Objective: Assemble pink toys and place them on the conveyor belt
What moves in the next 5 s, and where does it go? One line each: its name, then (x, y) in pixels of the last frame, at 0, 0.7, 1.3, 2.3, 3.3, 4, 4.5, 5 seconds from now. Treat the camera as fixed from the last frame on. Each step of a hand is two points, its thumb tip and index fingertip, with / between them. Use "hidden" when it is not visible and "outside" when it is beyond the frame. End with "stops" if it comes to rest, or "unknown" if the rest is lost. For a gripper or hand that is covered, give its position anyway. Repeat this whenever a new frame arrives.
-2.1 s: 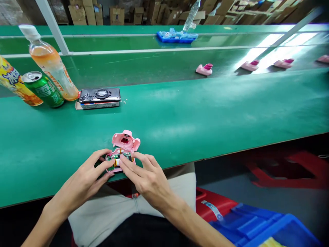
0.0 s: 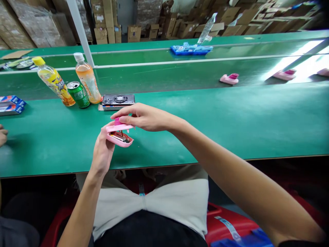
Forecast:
pink toy camera: (119, 133) (120, 118) (118, 124) (129, 130) (130, 129) (128, 126) (131, 119) (167, 78)
left hand: (104, 125)/(116, 121) (107, 120)/(114, 115) (110, 129)/(114, 121) (124, 140)/(122, 132) (121, 136)/(122, 132) (118, 137)/(119, 132) (119, 143)/(117, 128) (140, 149)/(137, 136)
right hand: (117, 118)/(110, 120) (119, 133)/(120, 125) (132, 129)/(131, 125) (135, 148)/(137, 142) (137, 142)/(131, 135) (137, 144)/(129, 131) (143, 136)/(142, 130) (163, 82)/(166, 80)

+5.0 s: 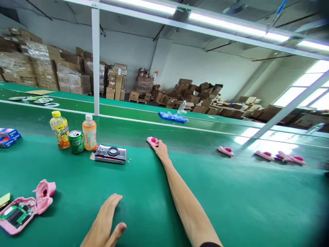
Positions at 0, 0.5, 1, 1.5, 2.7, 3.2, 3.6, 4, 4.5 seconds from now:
pink toy camera: (153, 142) (147, 151) stops
pink toy camera: (27, 208) (44, 199) (111, 210) (104, 206) (104, 206) (104, 206) (104, 206) (99, 211) (100, 212)
black foam pad with yellow backing: (4, 200) (12, 198) (87, 220) (86, 224) (77, 209) (84, 204) (85, 210) hidden hidden
left hand: (119, 222)/(120, 200) (51, 204)/(39, 189) (90, 214)/(87, 209) (96, 212)/(91, 204) (85, 204)/(91, 193) (84, 205)/(83, 188) (91, 208)/(99, 198) (91, 227)/(97, 208) (94, 224)/(101, 202)
right hand: (151, 141)/(153, 140) (141, 159)/(144, 152) (117, 207)/(112, 202) (98, 213)/(91, 215) (128, 226)/(120, 229) unknown

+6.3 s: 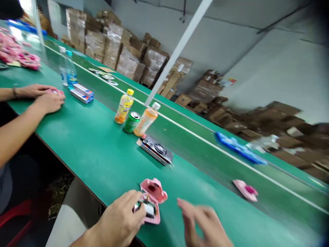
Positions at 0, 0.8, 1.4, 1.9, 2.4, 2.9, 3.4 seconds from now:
pink toy camera: (150, 202) (143, 186) (152, 169) (151, 164) (148, 163) (150, 165) (148, 172)
left hand: (142, 213)/(147, 208) (128, 177)/(132, 175) (144, 157)/(150, 160) (143, 157)/(146, 155) (139, 155)/(140, 152) (148, 160)/(144, 155) (149, 167)/(148, 162)

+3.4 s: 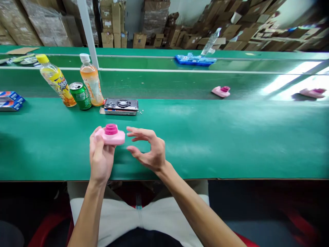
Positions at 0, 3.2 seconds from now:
pink toy camera: (111, 135) (181, 98)
left hand: (100, 131)/(104, 127) (91, 137)/(95, 138)
right hand: (125, 145)/(125, 135) (179, 119)/(179, 120)

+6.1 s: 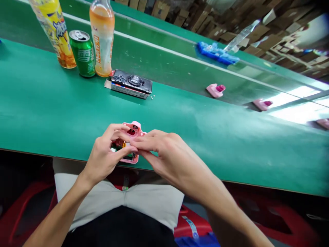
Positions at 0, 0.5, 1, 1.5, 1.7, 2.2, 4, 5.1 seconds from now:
pink toy camera: (129, 144) (132, 147) (130, 147) (130, 144) (130, 142) (129, 144) hidden (108, 107)
left hand: (135, 144)/(131, 130) (118, 147)/(126, 146) (119, 151)/(125, 148) (122, 159)/(128, 150) (123, 160)/(130, 151) (126, 159)/(128, 154) unknown
right hand: (135, 148)/(128, 156) (140, 159)/(130, 156) (142, 158)/(129, 154) (137, 160)/(127, 152) (150, 157)/(144, 155) (115, 105)/(125, 108) unknown

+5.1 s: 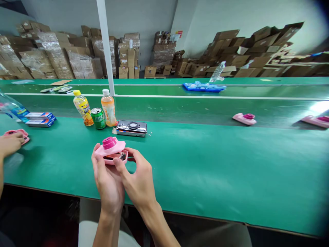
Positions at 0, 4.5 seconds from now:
pink toy camera: (112, 151) (181, 111)
left hand: (96, 151)/(101, 144) (81, 175)/(90, 178)
right hand: (114, 156)/(120, 147) (131, 158)/(133, 158)

